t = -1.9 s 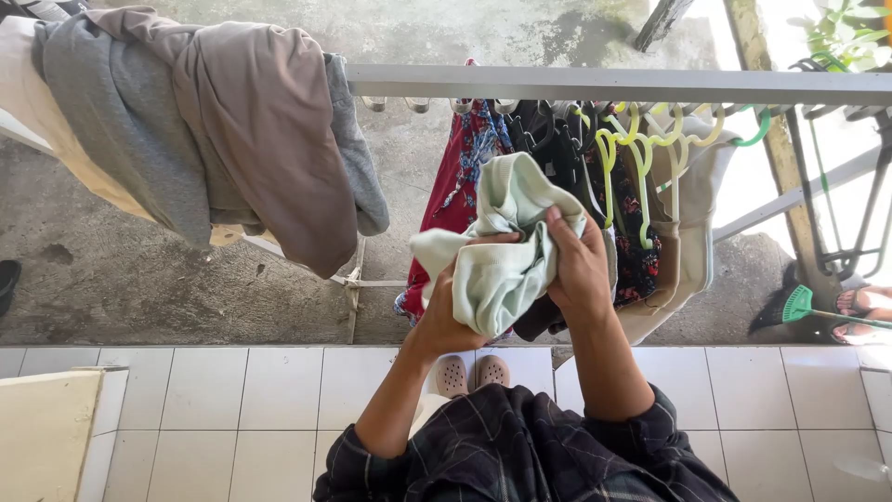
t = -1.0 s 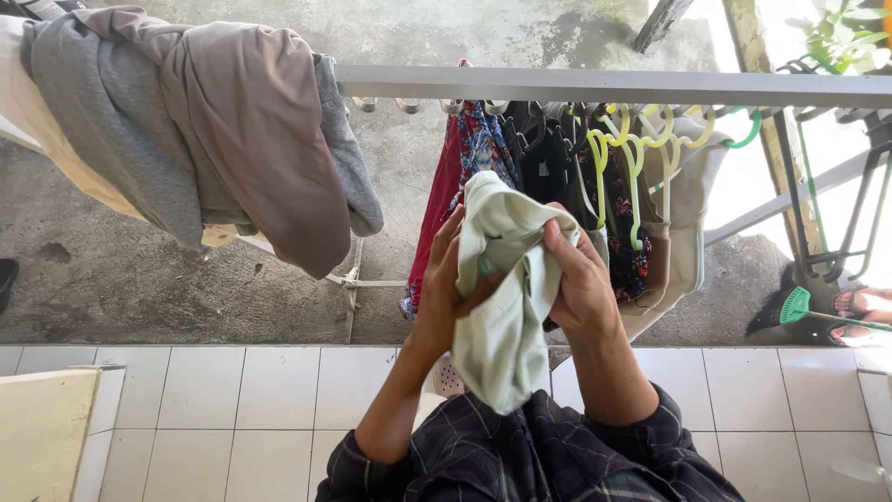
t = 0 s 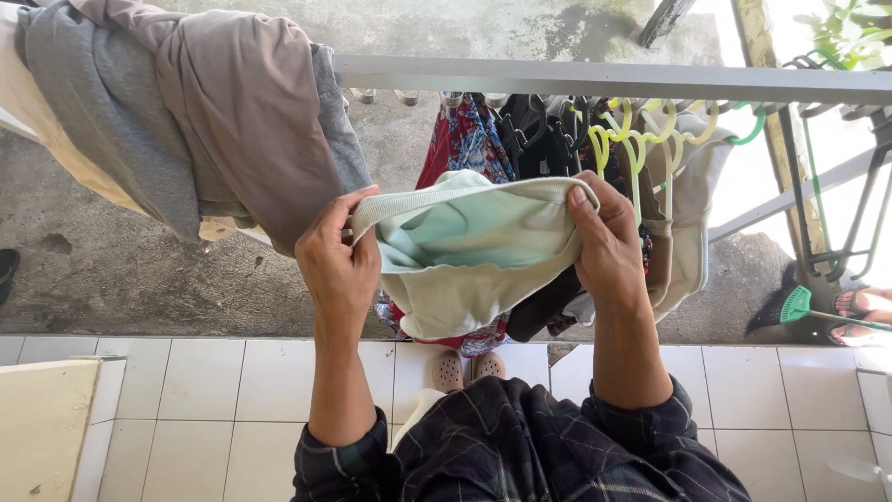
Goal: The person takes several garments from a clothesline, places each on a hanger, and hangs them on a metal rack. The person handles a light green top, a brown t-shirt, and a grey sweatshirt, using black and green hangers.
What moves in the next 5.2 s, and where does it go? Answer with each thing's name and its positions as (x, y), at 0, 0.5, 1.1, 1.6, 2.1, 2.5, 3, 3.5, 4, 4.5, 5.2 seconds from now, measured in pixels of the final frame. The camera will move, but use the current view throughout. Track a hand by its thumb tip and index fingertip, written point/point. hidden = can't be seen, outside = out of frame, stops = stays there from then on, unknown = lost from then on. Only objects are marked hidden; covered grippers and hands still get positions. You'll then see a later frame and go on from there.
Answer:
light green top: (471, 254) (478, 277) (432, 260) (416, 241) (426, 265) (476, 256) (553, 261) (568, 252) (537, 238) (576, 240) (591, 237)
left hand: (367, 208)/(373, 191) (466, 256)/(455, 181) (379, 197)/(400, 192) (377, 195)/(387, 193) (280, 194)/(308, 177) (331, 203)/(325, 207) (437, 278)/(428, 255) (395, 241)/(396, 254) (396, 206)/(388, 207) (535, 254)/(527, 227) (523, 228)/(526, 255)
right hand: (576, 189)/(555, 203) (477, 214)/(473, 244) (487, 277)/(489, 242) (445, 260)/(455, 243) (551, 212)/(539, 216) (646, 177)/(634, 180) (749, 142)/(741, 152) (781, 148)/(767, 160) (722, 164)/(718, 169) (670, 155)/(662, 162) (687, 181)/(697, 172)

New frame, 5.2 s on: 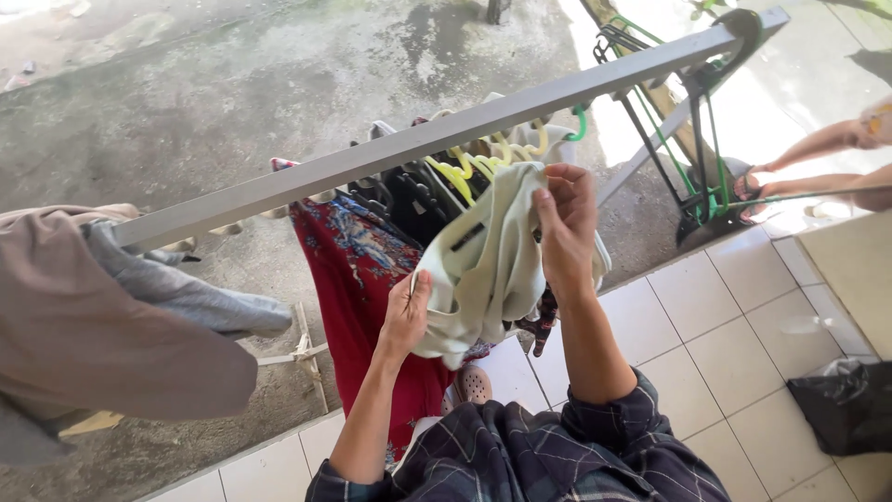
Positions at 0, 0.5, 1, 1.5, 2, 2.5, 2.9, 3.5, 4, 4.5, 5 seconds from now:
light green top: (485, 265) (506, 251) (516, 251) (507, 251) (502, 262) (496, 274) (485, 280) (465, 301) (458, 317) (446, 325) (416, 329)
black plastic hanger: (676, 125) (674, 101) (663, 103) (667, 107) (679, 111) (662, 159) (682, 213) (681, 266) (508, 287) (450, 261) (449, 259)
left hand: (422, 276)/(438, 298) (490, 247)/(506, 228) (499, 248)/(515, 234) (494, 252)/(508, 247) (463, 269)/(481, 270) (456, 271)/(471, 276) (427, 276)/(423, 259) (398, 294)/(394, 275) (392, 299)/(401, 282) (393, 311)/(398, 298) (317, 328)/(314, 318)
right hand: (543, 186)/(549, 174) (656, 157)/(680, 133) (665, 156)/(684, 130) (675, 142)/(684, 125) (693, 161)/(713, 132) (685, 219)/(693, 195) (719, 297)/(720, 290) (752, 302)/(740, 305) (567, 262)/(545, 278) (472, 250)/(495, 246) (486, 225)/(511, 243)

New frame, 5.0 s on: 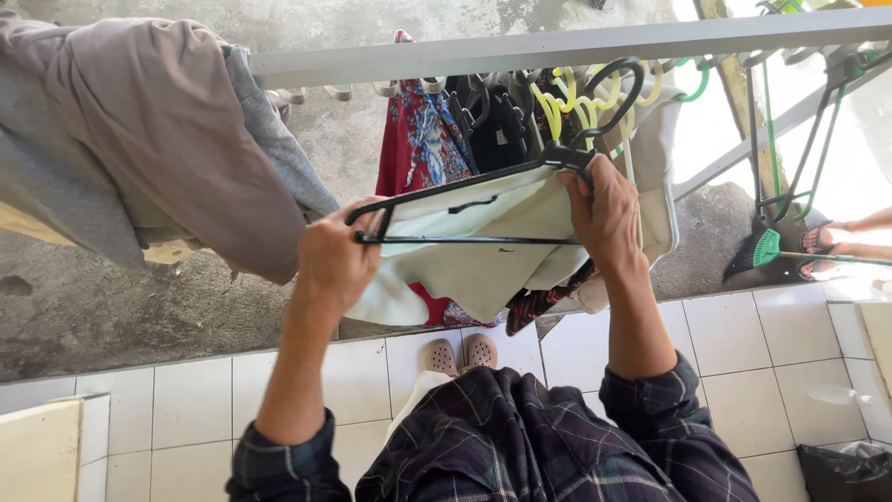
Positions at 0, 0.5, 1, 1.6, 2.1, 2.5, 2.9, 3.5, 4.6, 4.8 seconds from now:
light green top: (474, 251) (473, 227) (503, 210) (489, 201) (499, 202) (508, 217) (504, 230) (448, 256) (390, 283) (403, 282)
black plastic hanger: (523, 195) (498, 183) (535, 122) (590, 65) (585, 85) (497, 152) (475, 183) (521, 199) (505, 189) (485, 172)
left hand: (386, 221)/(384, 213) (352, 263)/(322, 257) (361, 270)/(361, 266) (297, 246)/(288, 220) (89, 243)/(118, 245) (417, 230)/(401, 206) (478, 214)/(471, 196) (336, 251)/(352, 231) (365, 225)/(384, 216) (381, 225)/(397, 216)
right hand: (568, 172)/(589, 195) (583, 109)/(599, 140) (609, 47)/(628, 95) (650, 30)/(679, 69) (637, 40)/(676, 83) (560, 87)/(597, 121) (542, 121)/(573, 160) (549, 188)/(584, 212) (591, 227)/(594, 193) (577, 249)/(575, 213)

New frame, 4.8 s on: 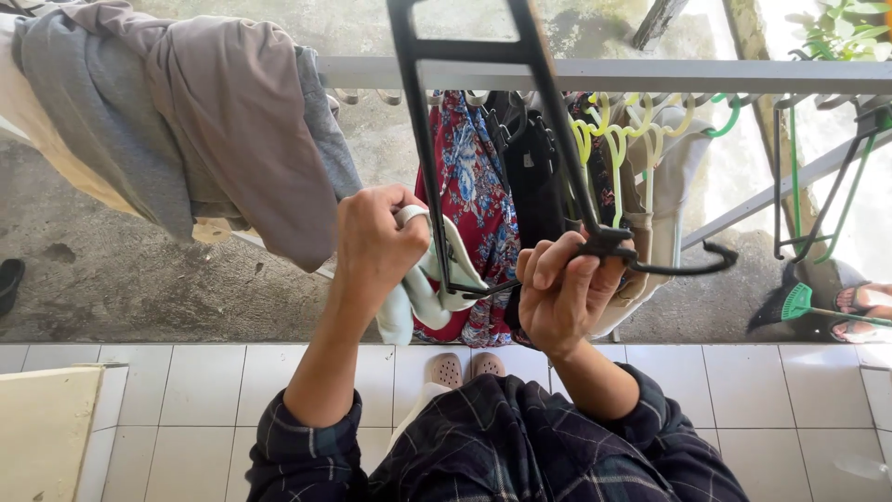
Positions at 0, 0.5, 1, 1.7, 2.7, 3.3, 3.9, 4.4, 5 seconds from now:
light green top: (425, 279) (430, 297) (408, 269) (406, 258) (381, 267) (388, 283) (412, 284) (442, 295) (461, 298)
black plastic hanger: (516, 181) (462, 283) (442, 259) (454, 223) (443, 243) (441, 253) (445, 268) (452, 270) (490, 248)
left hand: (412, 222)/(427, 216) (406, 238)/(452, 241) (353, 222)/(390, 189) (382, 207)/(391, 177) (323, 226)/(337, 172) (284, 235)/(307, 195) (292, 253)/(316, 216) (339, 265)/(364, 245) (378, 263)/(376, 247)
right hand: (596, 263)/(598, 227) (573, 306)/(562, 281) (512, 258)/(494, 254) (511, 246)/(489, 229) (498, 260)/(477, 242) (493, 256)/(480, 240) (481, 263)/(463, 257) (459, 266)/(462, 277) (506, 235)/(497, 230)

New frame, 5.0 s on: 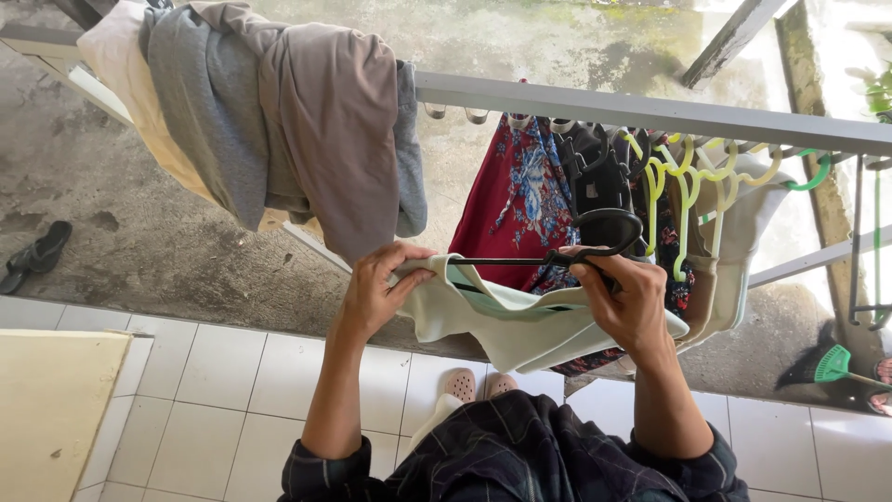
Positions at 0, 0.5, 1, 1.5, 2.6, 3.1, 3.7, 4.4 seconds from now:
light green top: (516, 318) (521, 318) (520, 318) (518, 321) (493, 316) (499, 308) stops
black plastic hanger: (551, 272) (550, 277) (572, 273) (549, 292) (485, 276) (476, 263) (456, 256) (496, 257)
left hand: (433, 272)/(434, 256) (432, 264)/(440, 264) (416, 263)/(431, 242) (443, 272)/(449, 273) (404, 278)/(394, 268) (396, 273)/(386, 267) (378, 266)/(366, 266) (414, 264)/(406, 261)
right hand: (571, 262)/(562, 255) (567, 268)/(561, 267) (602, 267)/(587, 261) (573, 294)/(559, 286) (606, 297)/(596, 310) (618, 270)/(611, 257) (640, 262)/(624, 257) (613, 266)/(603, 255)

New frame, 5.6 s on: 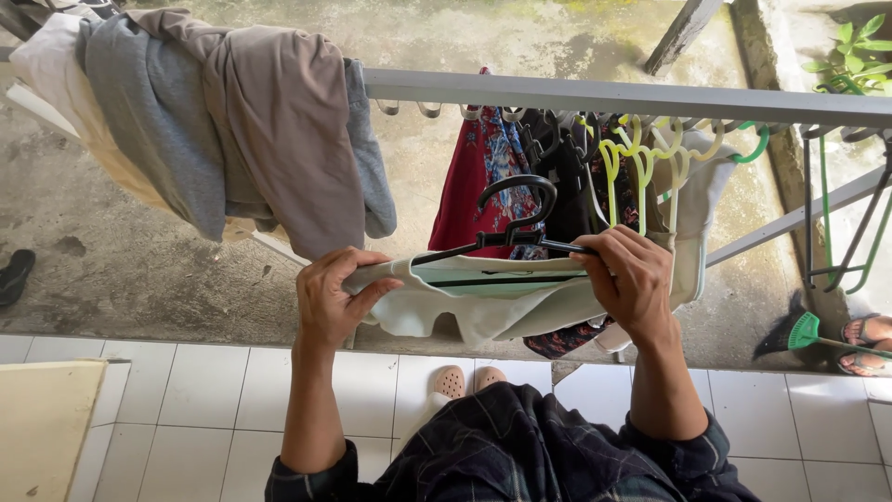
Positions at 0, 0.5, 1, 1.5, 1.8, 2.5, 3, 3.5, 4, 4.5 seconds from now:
light green top: (474, 297) (494, 280) (502, 253) (480, 245) (487, 248) (500, 258) (496, 281) (472, 301) (416, 280) (394, 259)
black plastic hanger: (509, 254) (583, 216) (622, 192) (642, 186) (637, 191) (601, 202) (525, 235) (471, 257) (322, 228) (214, 212)
left hand: (398, 276)/(388, 265) (374, 285)/(346, 289) (299, 275)/(306, 278) (217, 227)/(214, 231) (235, 238)/(235, 241) (280, 251)/(265, 236) (452, 250)/(436, 205) (424, 256)/(425, 240) (260, 224)/(261, 223) (152, 218)/(165, 218)
right hand: (572, 249)/(570, 247) (651, 226)/(642, 230) (690, 209)/(680, 215) (705, 205)/(691, 218) (695, 209)/(689, 218) (657, 224)/(659, 227) (596, 247)/(591, 249) (559, 268)/(560, 255) (578, 281)/(562, 249) (586, 250)/(582, 249)

